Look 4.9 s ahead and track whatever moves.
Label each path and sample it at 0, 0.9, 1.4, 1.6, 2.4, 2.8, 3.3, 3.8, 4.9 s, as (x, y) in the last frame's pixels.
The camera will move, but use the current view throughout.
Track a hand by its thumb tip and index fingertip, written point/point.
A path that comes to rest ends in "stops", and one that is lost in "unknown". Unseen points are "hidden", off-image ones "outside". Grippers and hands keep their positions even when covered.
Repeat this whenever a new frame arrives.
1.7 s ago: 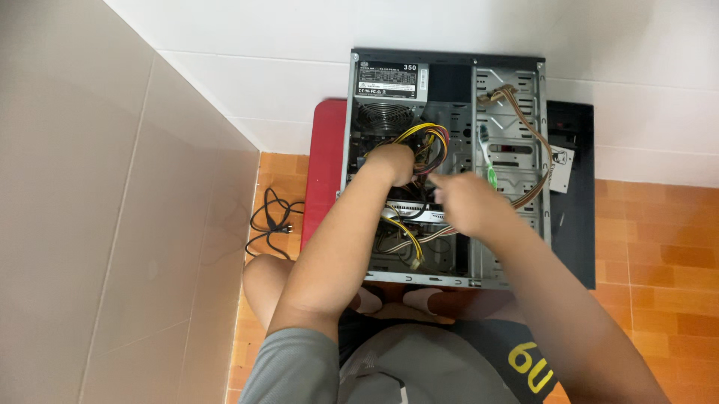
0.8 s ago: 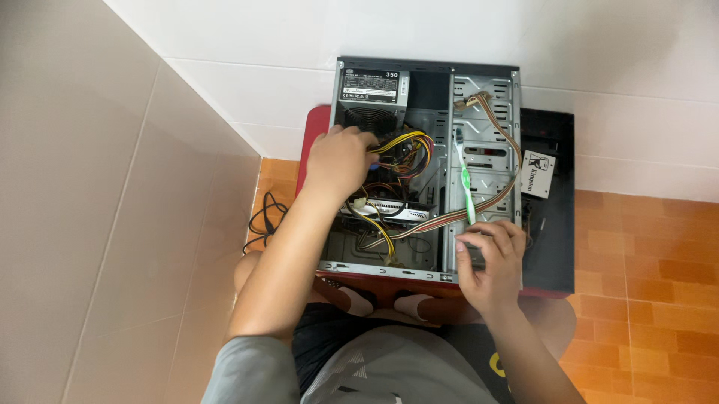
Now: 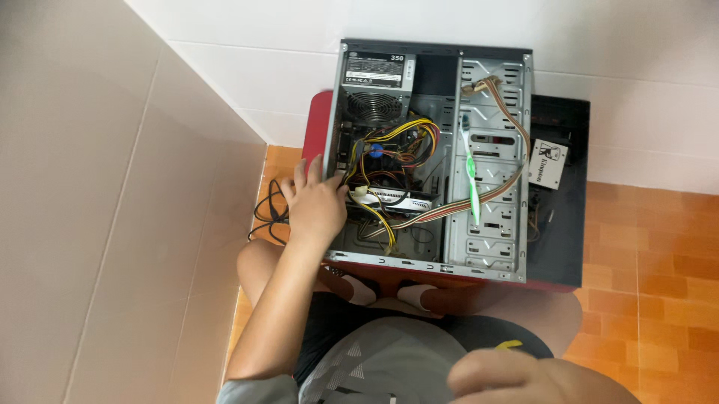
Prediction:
black SATA data cable: (392, 204) (374, 221) (378, 225) (385, 222) (388, 214) (393, 210) (394, 211) (384, 211) (386, 203)
yellow and black power cable: (370, 210) (370, 210) (371, 201) (376, 197) (377, 200) (379, 199) (377, 200) (373, 202) (395, 203)
left hand: (344, 189)/(342, 181) (367, 222)/(369, 217) (368, 230)/(371, 222) (367, 228)/(370, 220) (369, 228)/(368, 222) (371, 230)/(369, 224) (370, 231)/(370, 225) (369, 232)/(370, 225) (366, 225)/(363, 224)

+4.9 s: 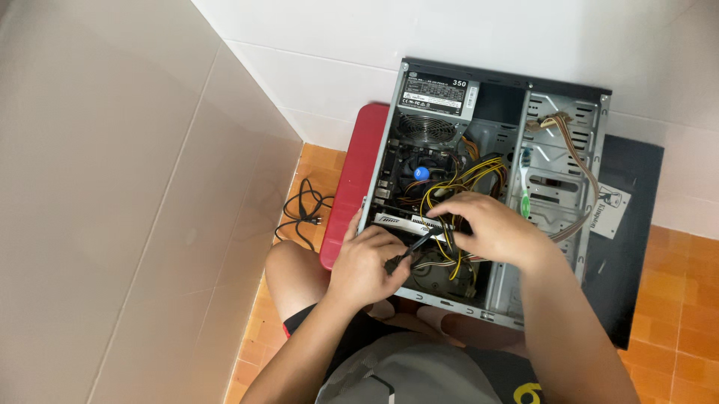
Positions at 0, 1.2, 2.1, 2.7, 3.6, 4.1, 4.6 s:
black SATA data cable: (431, 233) (424, 245) (417, 245) (419, 244) (419, 244) (399, 224) (383, 234)
yellow and black power cable: (445, 241) (425, 250) stops
left hand: (411, 258)/(407, 256) (413, 254)/(408, 243) (410, 256)/(408, 245) (410, 255)/(408, 245) (410, 253)/(409, 244) (376, 232)/(377, 220) (373, 219)/(377, 218)
right hand: (451, 238)/(431, 214) (404, 175)/(403, 167) (395, 161)/(396, 164) (395, 167)/(400, 166) (388, 172)/(393, 167) (397, 168)/(400, 171) (382, 207)/(373, 190)

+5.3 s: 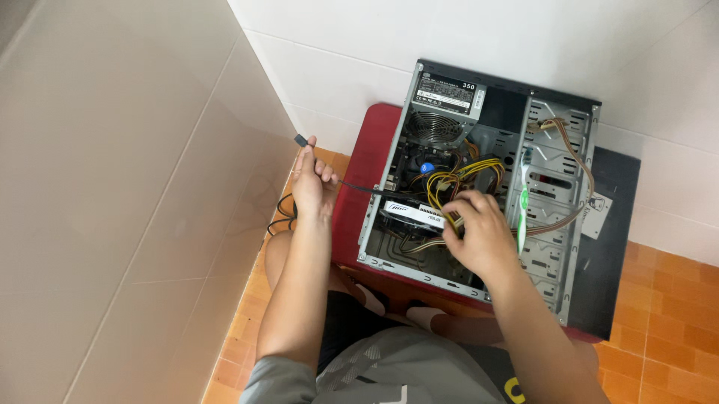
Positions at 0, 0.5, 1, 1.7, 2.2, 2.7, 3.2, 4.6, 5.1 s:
black SATA data cable: (362, 189) (365, 197) (366, 201) (406, 213) (433, 223) (467, 221) stops
yellow and black power cable: (446, 214) (463, 190) (470, 184) (458, 189) (450, 192) stops
left hand: (308, 150)/(312, 139) (322, 157)/(333, 147) (335, 149)/(347, 139) (377, 163)/(382, 162) (441, 198)/(441, 198) (355, 143)/(366, 163) (366, 153)/(385, 173) (371, 158)/(383, 179) (360, 169)/(371, 172)
right hand: (446, 225)/(445, 209) (480, 198)/(476, 192) (484, 196)/(481, 189) (461, 201)/(460, 194) (439, 214)/(428, 214) (469, 198)/(455, 214) stops

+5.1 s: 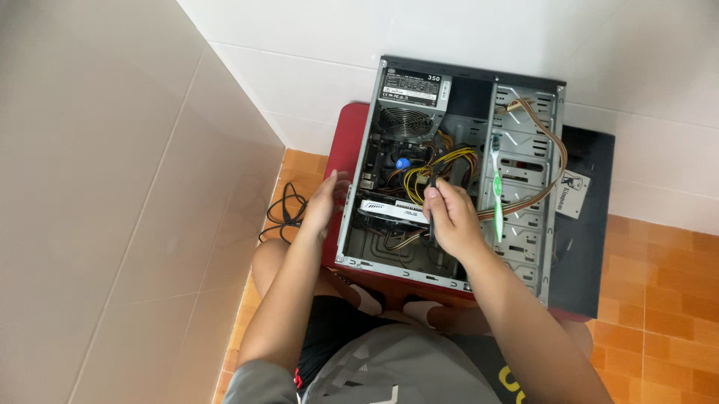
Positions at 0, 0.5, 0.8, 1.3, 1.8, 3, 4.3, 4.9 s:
black SATA data cable: (431, 213) (461, 205) (457, 204) (465, 191) (466, 168) (360, 192) stops
yellow and black power cable: (409, 185) (409, 185) (409, 185) (414, 204) (414, 202) (386, 187) (386, 226) (392, 264)
left hand: (334, 172)/(347, 173) (375, 234)/(377, 218) (413, 254)/(408, 232) (454, 248)/(439, 243) (443, 228)/(435, 233) (380, 203)/(389, 184) (360, 236)/(374, 215) (351, 265)/(369, 269)
right hand: (434, 186)/(429, 212) (483, 185)/(463, 197) (484, 185)/(468, 191) (503, 183)/(490, 183) (514, 181)/(496, 181) (456, 217)/(455, 207) (424, 216)/(420, 211) (403, 237)/(406, 234)

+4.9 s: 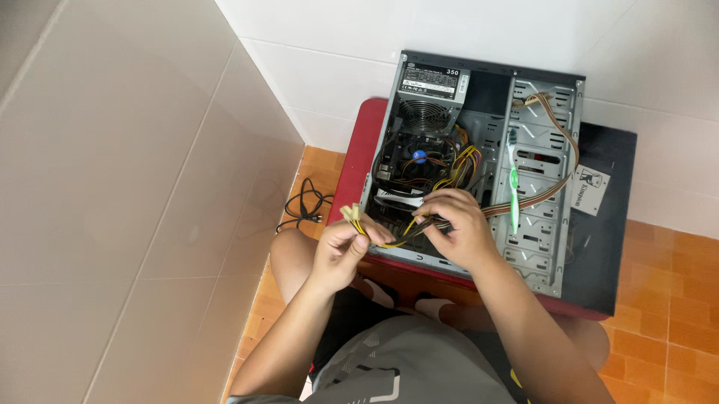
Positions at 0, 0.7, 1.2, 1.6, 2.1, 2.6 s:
yellow and black power cable: (407, 233) (411, 214) (423, 225) (425, 224) (434, 254) (453, 233)
left hand: (367, 237)/(384, 244) (358, 199)/(377, 195) (395, 226)/(386, 258) (396, 235)/(363, 264) (396, 273)/(367, 281) (400, 269)/(395, 272)
right hand: (418, 218)/(420, 216) (429, 221)/(429, 223) (438, 215)/(443, 215) (448, 217)/(443, 214) (450, 251)/(442, 240) (444, 259)/(457, 264)

